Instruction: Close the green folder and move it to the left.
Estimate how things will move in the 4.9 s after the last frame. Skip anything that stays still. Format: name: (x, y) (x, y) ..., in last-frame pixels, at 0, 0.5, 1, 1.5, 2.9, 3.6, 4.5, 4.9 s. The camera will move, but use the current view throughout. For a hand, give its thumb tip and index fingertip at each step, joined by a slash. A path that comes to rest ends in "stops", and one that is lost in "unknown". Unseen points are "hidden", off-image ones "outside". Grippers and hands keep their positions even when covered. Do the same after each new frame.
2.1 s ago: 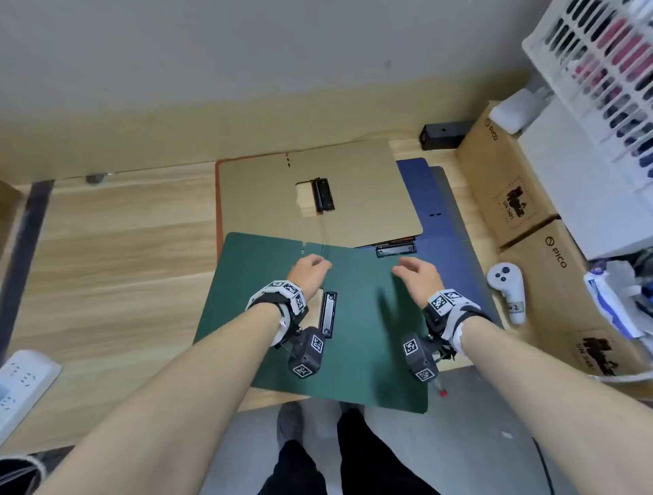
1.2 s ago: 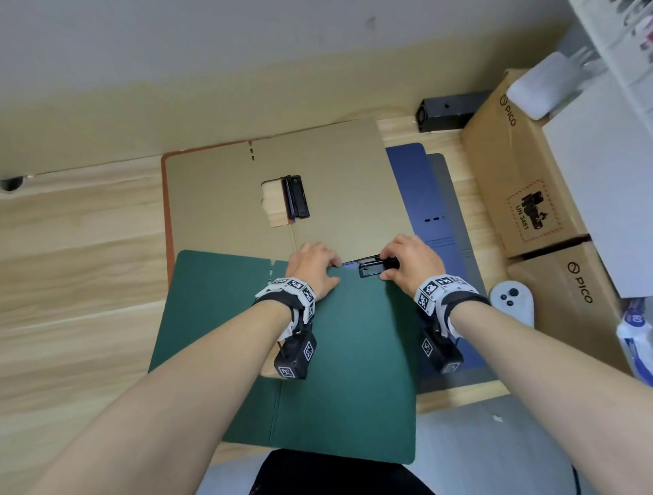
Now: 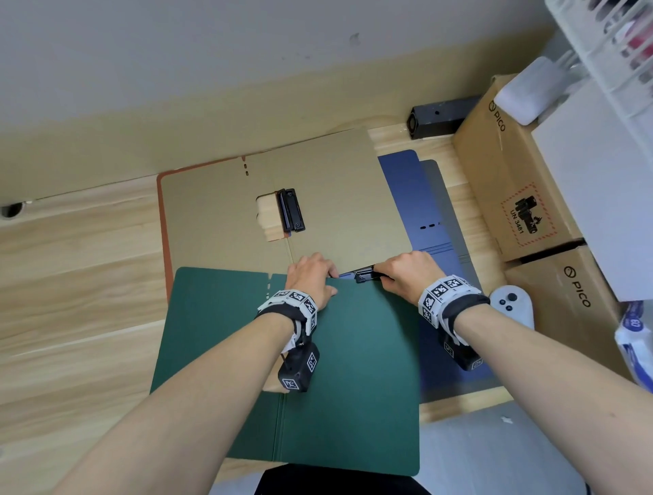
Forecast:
green folder: (296, 362) (273, 388) (248, 395) (256, 376) (238, 377) (285, 371) (260, 340) (163, 299)
left hand: (336, 288)/(336, 276) (298, 301)/(295, 290) (250, 309)/(243, 296) (257, 285)/(258, 278) (108, 426)/(91, 419) (235, 368)/(212, 386) (189, 363)/(192, 370) (75, 328)/(81, 327)
right hand: (392, 273)/(391, 274) (387, 272)/(378, 272) (385, 274)/(382, 275) (334, 303)/(348, 301) (347, 337)/(360, 314) (345, 334)/(338, 330) (301, 310)/(301, 311) (203, 273)/(197, 270)

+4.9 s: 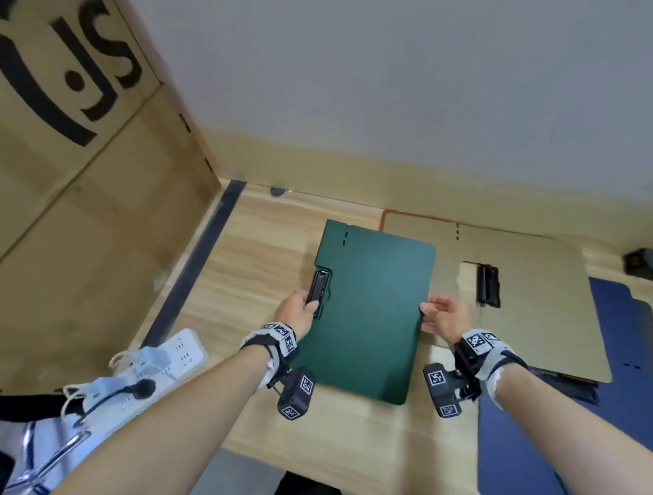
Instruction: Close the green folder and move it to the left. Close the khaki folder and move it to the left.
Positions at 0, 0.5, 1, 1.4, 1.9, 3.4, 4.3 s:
green folder: (367, 309) (325, 286) (323, 288) (311, 281) stops
left hand: (313, 301)/(310, 301) (273, 278)/(271, 275) (293, 267)/(294, 258) (378, 291)/(386, 285) (435, 303)/(440, 301) (491, 287)/(486, 286) (414, 300)/(373, 288)
right hand: (424, 308)/(422, 303) (364, 279)/(374, 269) (403, 289)/(399, 283) (497, 336)/(490, 331) (531, 331)/(522, 327) (509, 290)/(510, 296) (577, 352)/(610, 348)

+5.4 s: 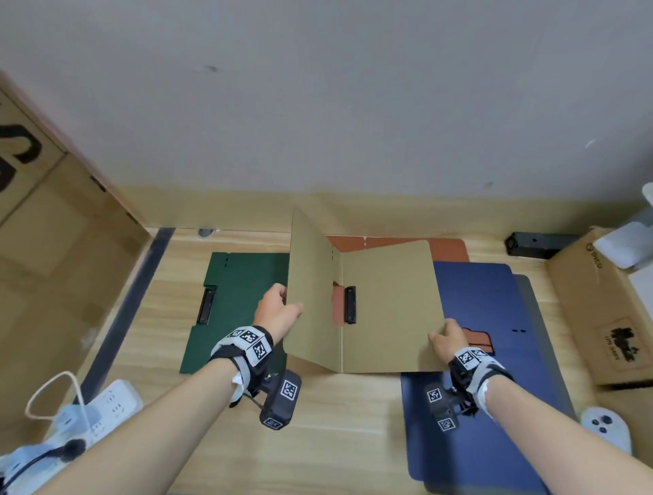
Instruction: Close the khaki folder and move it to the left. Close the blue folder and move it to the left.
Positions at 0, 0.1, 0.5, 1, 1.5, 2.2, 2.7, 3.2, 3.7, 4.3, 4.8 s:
khaki folder: (355, 304) (350, 305) (379, 303) (382, 311) (376, 310) (272, 295) (252, 311) (238, 304) stops
blue folder: (480, 352) (480, 352) (480, 352) (480, 352) (480, 352) (480, 352) (480, 352) (480, 352) (480, 352) (480, 352) (506, 349)
left hand: (299, 307)/(294, 301) (302, 303)/(297, 299) (371, 286)/(360, 308) (343, 322)/(350, 320) (322, 330)/(320, 322) (222, 330)/(224, 320) (199, 342)/(193, 330) (263, 318)/(261, 296) (368, 335)/(377, 326) (471, 374)/(464, 353) (478, 365)/(462, 354)
right hand: (434, 336)/(439, 330) (424, 338)/(427, 334) (426, 326)/(426, 332) (422, 336)/(423, 339) (420, 335)/(417, 338) (306, 322)/(305, 322) (281, 332)/(290, 332) (352, 338)/(349, 331) (479, 389)/(474, 381) (509, 382)/(509, 371) (531, 371)/(539, 362)

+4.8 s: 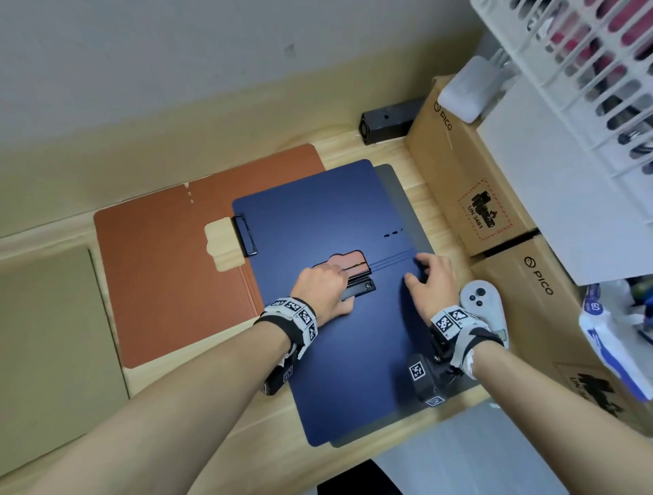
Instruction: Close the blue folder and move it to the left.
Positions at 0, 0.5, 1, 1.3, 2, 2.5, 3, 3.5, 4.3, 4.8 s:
blue folder: (352, 291) (338, 298) (344, 299) (343, 299) (351, 300) (327, 294) (194, 316) (132, 323) (224, 305) (242, 301)
left hand: (353, 296)/(336, 289) (312, 293)/(310, 290) (252, 239)/(231, 248) (249, 237)/(237, 254) (248, 238)/(232, 251) (249, 262)/(225, 254) (79, 335)/(42, 337) (21, 377)/(4, 374) (156, 415)/(174, 344) (192, 397)/(215, 338)
right hand: (407, 275)/(414, 261) (409, 264)/(409, 277) (406, 262)/(412, 262) (394, 249)/(404, 249) (408, 255)/(406, 255) (382, 238)/(382, 234) (287, 284)/(297, 277) (258, 275)/(262, 263) (269, 246)/(265, 269) (281, 284)/(284, 284)

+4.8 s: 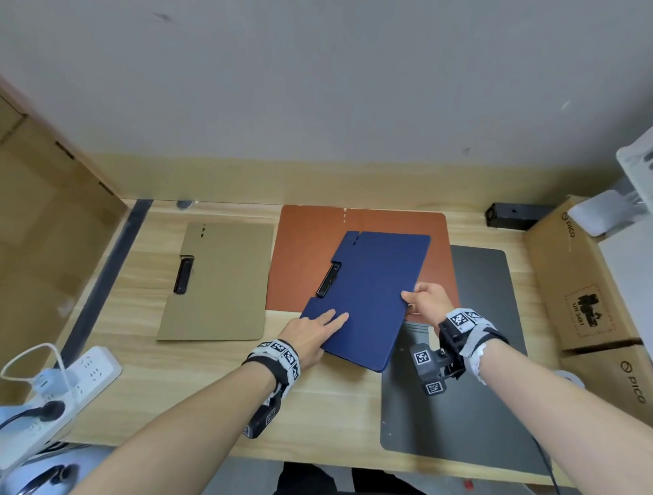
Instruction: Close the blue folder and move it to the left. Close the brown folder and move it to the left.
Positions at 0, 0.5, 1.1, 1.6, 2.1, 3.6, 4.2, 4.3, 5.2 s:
blue folder: (370, 296) (338, 284) (243, 282) (224, 280) stops
brown folder: (321, 250) (321, 250) (321, 250) (321, 250) (321, 250) (372, 260) (375, 265) stops
dark gray folder: (464, 357) (464, 357) (464, 357) (464, 357) (464, 357) (464, 357) (469, 356) (470, 355) (479, 351)
left hand: (316, 344)/(345, 312) (282, 294)/(275, 293) (193, 293)/(192, 291) (174, 293)/(175, 291) (241, 268)/(237, 253) (361, 289)/(367, 284) (402, 329)/(428, 309) (400, 324)/(429, 307) (399, 329)/(429, 299)
right hand: (405, 295)/(410, 294) (386, 279)/(379, 277) (281, 288)/(284, 271) (256, 283)/(255, 272) (328, 284)/(326, 278) (459, 291)/(458, 285) (452, 339)/(449, 323) (451, 336)/(449, 322) (453, 342)/(461, 336)

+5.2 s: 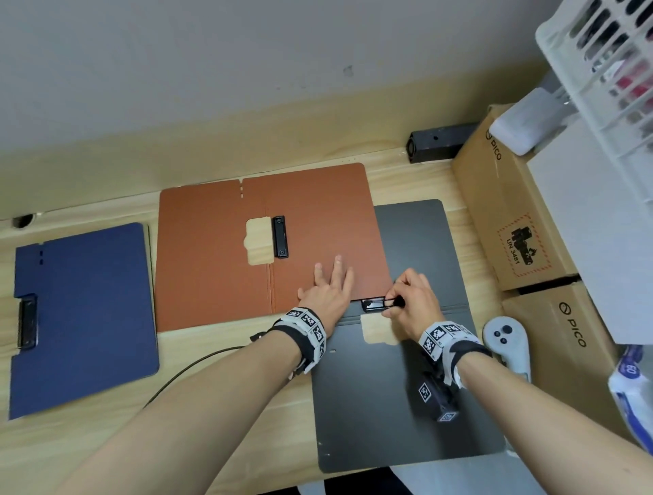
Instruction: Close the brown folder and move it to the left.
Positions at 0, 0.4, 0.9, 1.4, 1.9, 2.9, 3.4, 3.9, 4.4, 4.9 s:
brown folder: (271, 247) (274, 247) (280, 262) (307, 285) (307, 284) (240, 285) (253, 281) (213, 269) (101, 298) (127, 298)
dark gray folder: (400, 332) (405, 332) (368, 386) stops
left hand: (319, 315)/(349, 270) (320, 317)/(348, 265) (317, 349)/(356, 300) (242, 329)/(236, 309) (230, 329)/(180, 334) (166, 295)/(139, 308) (201, 314)/(208, 311) (147, 305)/(156, 307) (28, 345)/(22, 345) (77, 351)/(44, 330)
right hand: (384, 313)/(391, 305) (395, 308)/(397, 292) (391, 281)/(392, 270) (422, 305)/(412, 290) (404, 310)/(420, 288) (307, 286)/(307, 280) (296, 274)/(293, 287) (267, 291)/(257, 289) (149, 314)/(145, 306) (156, 319)/(176, 300)

